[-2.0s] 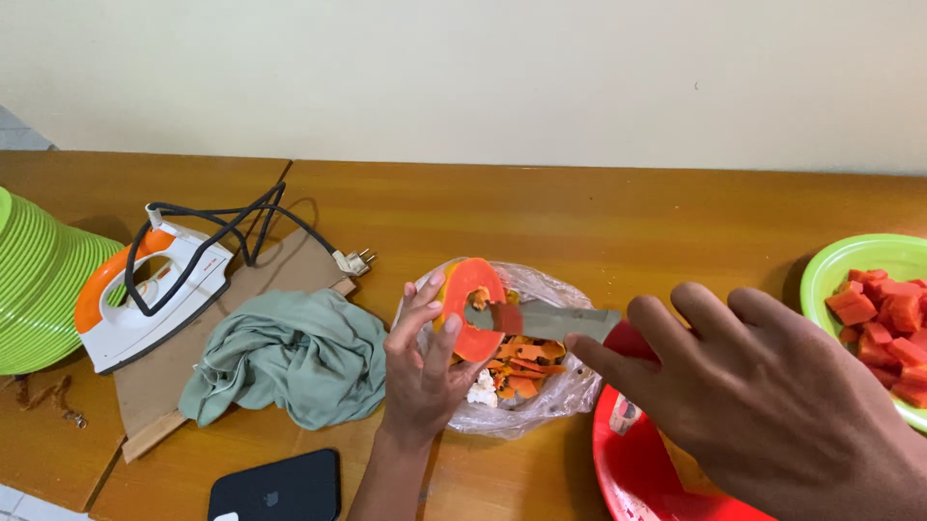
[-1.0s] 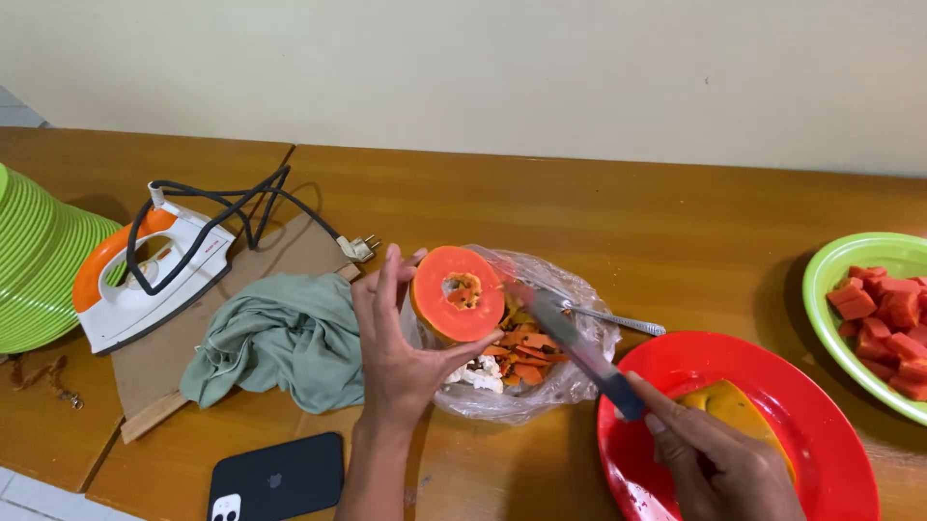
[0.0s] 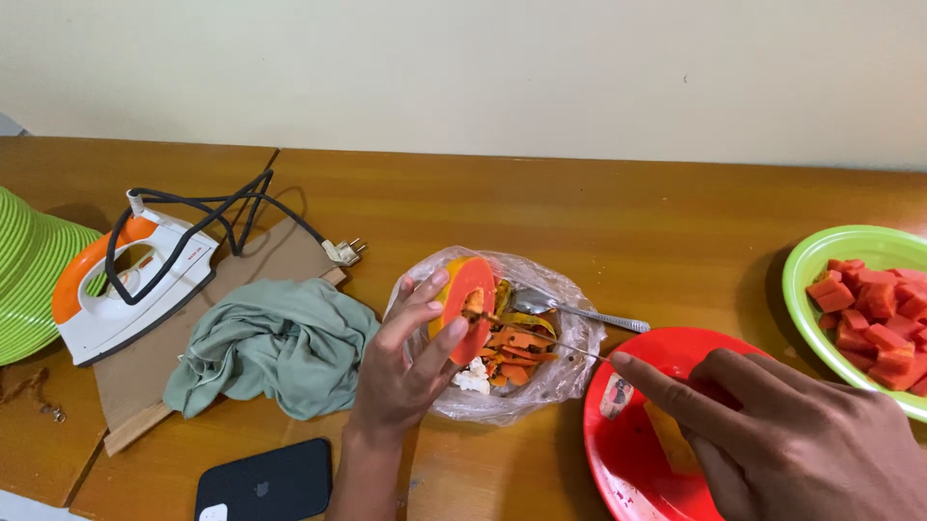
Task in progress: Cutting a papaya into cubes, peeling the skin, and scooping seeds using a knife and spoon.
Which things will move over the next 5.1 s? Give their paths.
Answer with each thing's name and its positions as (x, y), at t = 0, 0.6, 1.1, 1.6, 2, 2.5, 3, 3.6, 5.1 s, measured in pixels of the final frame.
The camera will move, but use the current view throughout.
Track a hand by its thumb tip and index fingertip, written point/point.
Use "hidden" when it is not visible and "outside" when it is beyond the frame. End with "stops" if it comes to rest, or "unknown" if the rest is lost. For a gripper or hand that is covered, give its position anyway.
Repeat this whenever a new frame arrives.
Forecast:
round papaya slice: (463, 308) (470, 308) (464, 296) (460, 294) (485, 304) (486, 314) (463, 313) (460, 307) (453, 310)
red-handled kitchen knife: (582, 352) (580, 344) (623, 331) (614, 364) (609, 392) (603, 383) (582, 400) (541, 394) (536, 401)
left hand: (454, 332)/(460, 327) (466, 330)/(471, 328) (509, 332)/(410, 261) (508, 331)/(413, 259) (524, 352)/(434, 266) (511, 367)/(463, 267) (482, 366)/(451, 263) (483, 360)/(439, 264) (486, 368)/(422, 270)
right hand: (689, 401)/(619, 356) (699, 382)/(611, 344) (736, 389)/(689, 339) (682, 427)/(667, 376) (664, 438)/(643, 387) (667, 433)/(642, 379) (634, 462)/(614, 416) (578, 454)/(562, 406) (586, 479)/(564, 416)

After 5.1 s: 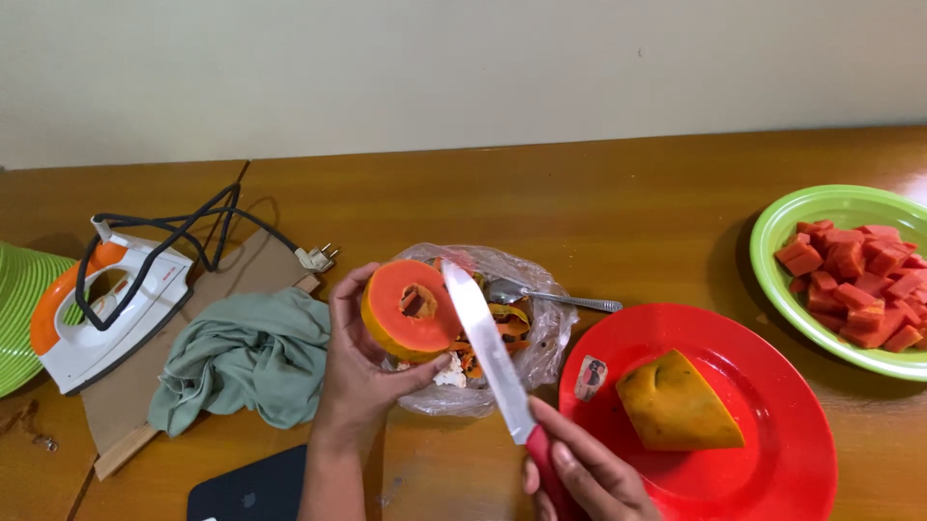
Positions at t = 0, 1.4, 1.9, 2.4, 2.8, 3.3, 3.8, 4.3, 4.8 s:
round papaya slice: (411, 308) (407, 310) (425, 314) (433, 305) (435, 302) (417, 305) (405, 334) (412, 316) (378, 298)
red-handled kitchen knife: (507, 391) (510, 401) (563, 394) (584, 411) (534, 384) (616, 374) (574, 433) (557, 412) (536, 412)
left hand: (447, 364)/(378, 271) (435, 363)/(376, 269) (434, 343)/(418, 309) (431, 335)/(429, 274) (427, 326)/(435, 277) (448, 334)/(384, 265) (348, 397)/(418, 277) (380, 378)/(411, 259) (394, 345)/(348, 246)
right hand: (558, 464)/(536, 403) (552, 465)/(543, 418) (656, 485)/(646, 469) (640, 485)/(628, 430) (618, 448)/(553, 405) (690, 481)/(668, 417) (667, 492)/(627, 442) (636, 466)/(602, 418) (612, 462)/(573, 420)

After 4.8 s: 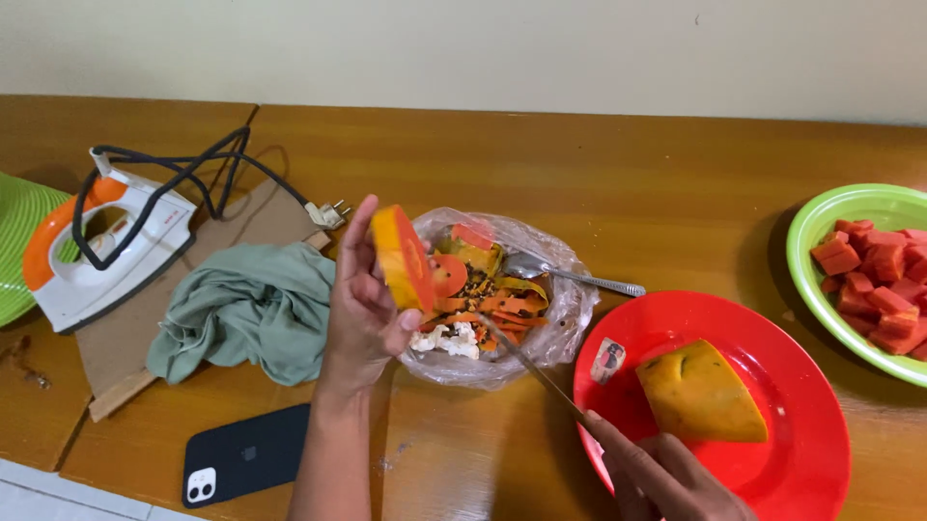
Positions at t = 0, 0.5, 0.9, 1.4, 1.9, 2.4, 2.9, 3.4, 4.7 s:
round papaya slice: (404, 260) (403, 267) (405, 264) (362, 252) (353, 249) (356, 252) (520, 335) (560, 358) (691, 369)
red-handled kitchen knife: (558, 392) (729, 372) (818, 384) (750, 357) (766, 370) (780, 384) (794, 396) (899, 468) outside
large unpeeled papaya chunk: (700, 394) (700, 394) (700, 394) (700, 394) (508, 269) (463, 245) (474, 241) stops
left hand: (422, 312)/(373, 202) (393, 323)/(412, 233) (401, 315)/(406, 230) (354, 288)/(370, 219) (356, 285)/(335, 215) (355, 291)/(345, 212) (537, 411)/(506, 266) (584, 428)/(534, 294) (711, 452)/(649, 310)
right hand: (633, 449)/(598, 403) (793, 468)/(782, 425) (855, 474)/(855, 423) (694, 429)/(653, 358) (524, 300)/(496, 245) (495, 289)/(464, 215) (804, 458)/(823, 441) outside/(904, 504) outside

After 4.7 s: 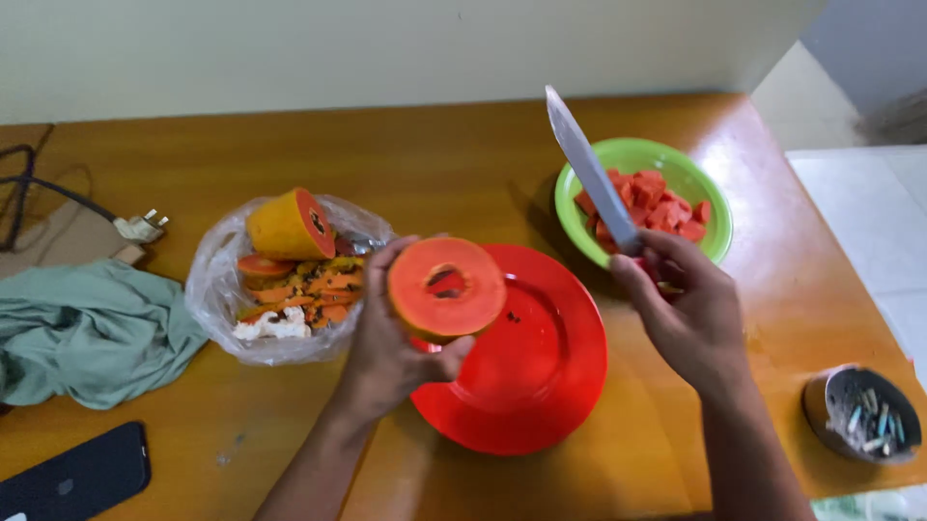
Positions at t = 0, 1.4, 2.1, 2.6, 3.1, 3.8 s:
round papaya slice: (446, 288) (494, 310) (490, 309) stops
red-handled kitchen knife: (607, 203) (468, 349) (475, 356) (469, 347) stops
left hand: (465, 349)/(413, 248) (497, 348)/(485, 271) (498, 379)/(484, 269) (484, 370)/(481, 267) (492, 373)/(488, 271) (491, 372)/(479, 271)
right hand: (616, 269)/(626, 247) (504, 368)/(515, 270) (510, 371)/(514, 280) (509, 369)/(507, 291) stops

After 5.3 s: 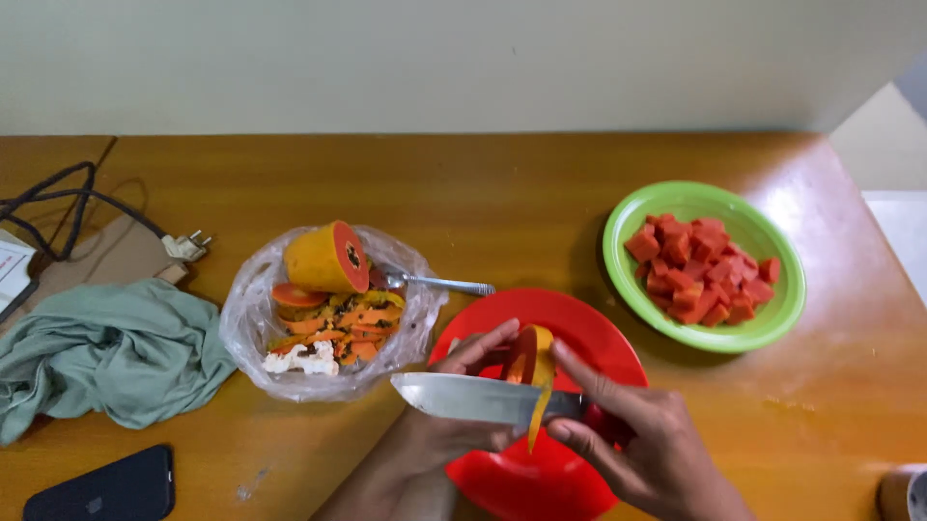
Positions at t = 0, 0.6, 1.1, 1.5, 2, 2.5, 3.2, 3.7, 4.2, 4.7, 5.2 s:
left hand: (513, 443)/(509, 321) (493, 462)/(515, 327) (517, 443)/(519, 325) (523, 434)/(513, 326) (521, 432)/(517, 326) (507, 463)/(512, 327) (512, 453)/(510, 323) (518, 435)/(516, 323) (512, 445)/(517, 325) (514, 459)/(516, 324) (517, 443)/(516, 328)
right hand: (550, 429)/(558, 338) (556, 439)/(548, 360) (556, 431)/(550, 351) (557, 426)/(556, 346) (555, 431)/(546, 361) (556, 438)/(543, 351) (553, 436)/(542, 356) stops

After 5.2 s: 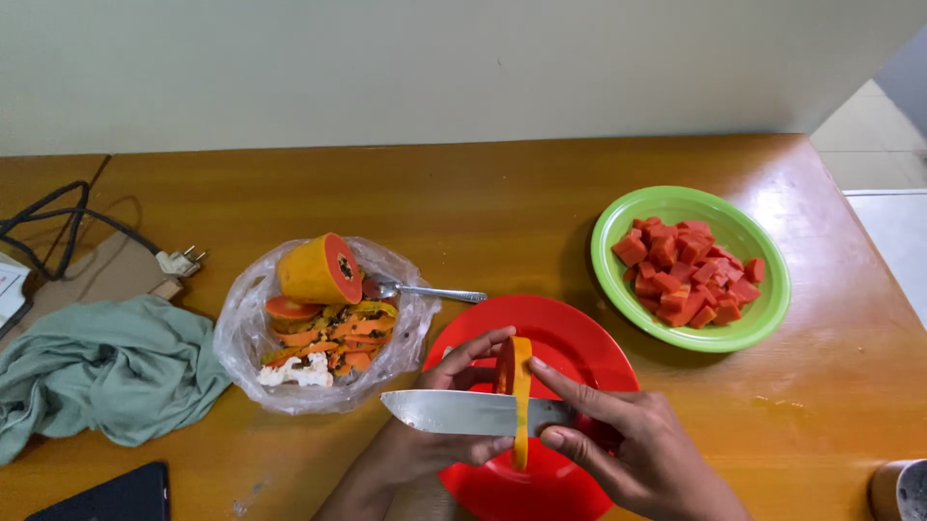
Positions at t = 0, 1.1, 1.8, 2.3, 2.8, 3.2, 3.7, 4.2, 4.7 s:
right hand: (547, 443)/(535, 367) (548, 437)/(535, 376) (550, 441)/(537, 370) (548, 442)/(541, 353) (549, 439)/(539, 369) (547, 442)/(536, 373) (557, 434)/(540, 370) (548, 441)/(539, 362) (550, 436)/(545, 350)

